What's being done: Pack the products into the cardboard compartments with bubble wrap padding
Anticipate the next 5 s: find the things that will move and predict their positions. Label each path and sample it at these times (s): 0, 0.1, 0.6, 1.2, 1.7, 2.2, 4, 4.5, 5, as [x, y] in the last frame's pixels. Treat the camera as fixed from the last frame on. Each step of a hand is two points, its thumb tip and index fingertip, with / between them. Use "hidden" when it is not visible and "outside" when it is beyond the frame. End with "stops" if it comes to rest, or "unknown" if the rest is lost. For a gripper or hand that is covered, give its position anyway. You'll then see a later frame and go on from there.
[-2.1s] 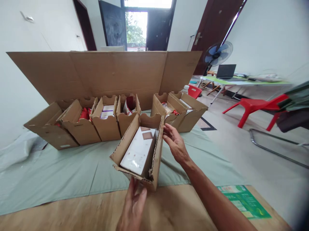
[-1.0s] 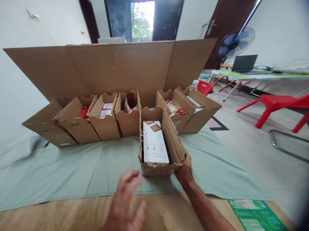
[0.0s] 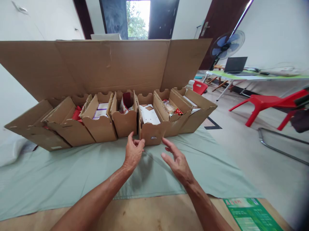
cardboard compartment with white carton: [151, 120] [146, 113] stops
cardboard compartment with red-and-white pouches: [125, 114] [125, 114] [125, 114] [118, 125] [116, 137] [114, 154] [97, 150] stops
small bubble wrap sheet: hidden hidden hidden hidden hidden hidden outside outside [111, 193]
left hand: [144, 138]/[134, 132] [146, 140]/[134, 132] [110, 183]/[116, 168] [80, 206]/[87, 193] [101, 188]/[95, 160] [87, 186]/[81, 165] outside [56, 207]/[58, 218] [76, 189]/[84, 174]
right hand: [162, 152]/[161, 140] [159, 154]/[158, 142] [153, 145]/[150, 136] [128, 137]/[124, 137] unknown

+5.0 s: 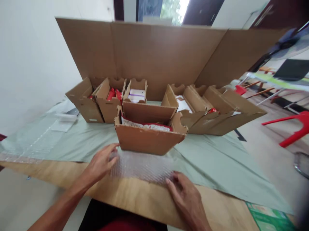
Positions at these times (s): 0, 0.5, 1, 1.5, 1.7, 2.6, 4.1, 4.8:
small bubble wrap sheet: [143, 167] [137, 166] [134, 184] [133, 188] [134, 183] [137, 186] [113, 191] [93, 175]
left hand: [117, 156]/[121, 147] [122, 182]/[129, 173] [107, 178]/[114, 179] [117, 160]/[119, 155] [115, 165]/[117, 153] [128, 191]/[132, 169] [96, 165]/[99, 157] [78, 199]/[97, 186]
right hand: [170, 178]/[171, 180] [155, 184]/[151, 177] [176, 193]/[169, 193] [167, 159]/[163, 158] [166, 169]/[163, 161] [162, 224]/[155, 202] [139, 213]/[142, 187] [106, 210]/[107, 199]

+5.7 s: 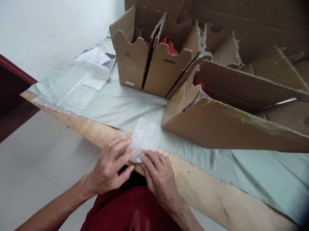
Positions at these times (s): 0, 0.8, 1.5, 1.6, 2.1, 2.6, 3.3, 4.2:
cardboard compartment with red-and-white pouches: [232, 109] [232, 109] [232, 109] [232, 109] [243, 119] [234, 116] [252, 159] [261, 129]
small bubble wrap sheet: [144, 140] [142, 142] [233, 192] outside [204, 111] [240, 78] stops
left hand: [130, 159]/[136, 149] [128, 149]/[128, 139] [207, 181]/[214, 142] [219, 155]/[251, 110] [228, 122]/[236, 114] [225, 111]/[270, 73] [199, 164]/[183, 130] [205, 180]/[201, 146]
right hand: [147, 163]/[140, 156] [151, 153]/[145, 149] [285, 211]/[286, 206] outside [246, 105]/[245, 110] [267, 108]/[260, 107] [274, 185]/[258, 167] [287, 134]/[304, 107]

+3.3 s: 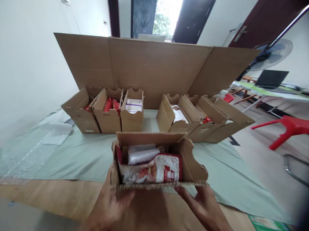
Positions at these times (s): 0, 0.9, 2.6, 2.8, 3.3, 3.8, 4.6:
cardboard compartment with red-and-white pouches: [157, 166] [149, 144] [157, 118] [156, 113] stops
cardboard compartment with white-and-purple packs: [133, 110] [133, 110] [133, 110] [133, 110] [130, 112] [130, 118] [152, 171]
left hand: [130, 184]/[120, 159] [142, 198]/[125, 168] [170, 154]/[165, 132] [156, 166]/[157, 146] [102, 184]/[109, 174] [107, 188]/[114, 178] [110, 180]/[101, 157]
right hand: [175, 179]/[172, 169] [168, 142]/[169, 126] unknown

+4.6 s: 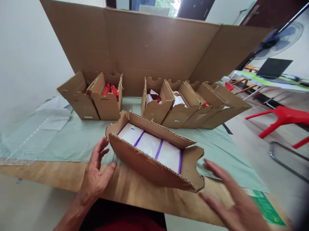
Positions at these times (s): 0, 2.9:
cardboard compartment with white-and-purple packs: [152, 151] [154, 121]
long bubble wrap sheet: [24, 142] [39, 132]
left hand: [113, 159]/[103, 138] [33, 116]/[41, 116]

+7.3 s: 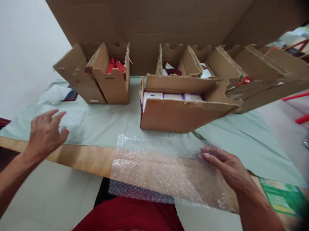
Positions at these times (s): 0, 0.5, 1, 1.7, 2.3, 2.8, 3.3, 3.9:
long bubble wrap sheet: [167, 172] [172, 173] [169, 174] [170, 166] [164, 165] [166, 166] [173, 167] [144, 162]
left hand: [68, 126]/[72, 112] [143, 174]/[152, 161] [119, 194]/[135, 179] [129, 152]/[127, 150] [151, 194]/[160, 171] [169, 204]/[177, 181] [175, 201]/[178, 185] [138, 156]/[135, 138]
right hand: [202, 154]/[200, 152] [200, 166]/[206, 151] [233, 222]/[231, 198] [213, 173]/[215, 168] [197, 193]/[190, 173] [212, 176]/[214, 180] [210, 183]/[215, 160] [165, 163]/[161, 150]

